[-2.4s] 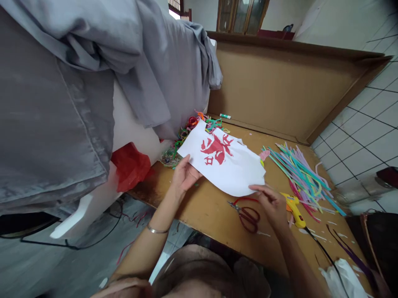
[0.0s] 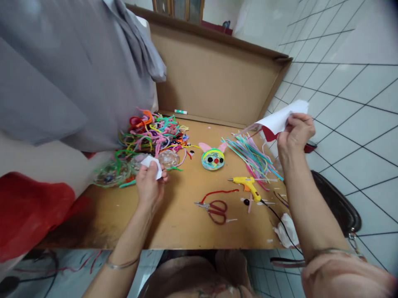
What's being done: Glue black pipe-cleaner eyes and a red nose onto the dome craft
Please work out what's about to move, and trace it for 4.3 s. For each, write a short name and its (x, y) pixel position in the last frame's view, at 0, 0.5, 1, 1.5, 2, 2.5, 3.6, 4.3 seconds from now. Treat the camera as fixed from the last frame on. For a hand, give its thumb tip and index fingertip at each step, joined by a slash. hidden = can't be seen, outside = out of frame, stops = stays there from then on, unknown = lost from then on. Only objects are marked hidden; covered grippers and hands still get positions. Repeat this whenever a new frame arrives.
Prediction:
white paper sheet with red design: (280, 120) (269, 135) (262, 144) stops
small white paper scrap: (152, 166) (184, 165) (188, 171) (188, 172) (189, 172) (193, 172) (201, 171) (208, 176)
red-handled scissors: (213, 210) (213, 210) (213, 210) (210, 209) (220, 207) (221, 204) (219, 172) (221, 174)
left hand: (160, 161)/(157, 165) (188, 162)/(186, 164) (193, 168)/(190, 169) (192, 170)/(189, 168) (194, 170)/(191, 169) (198, 173)/(194, 170) (202, 168)/(197, 169) (200, 169)/(195, 170)

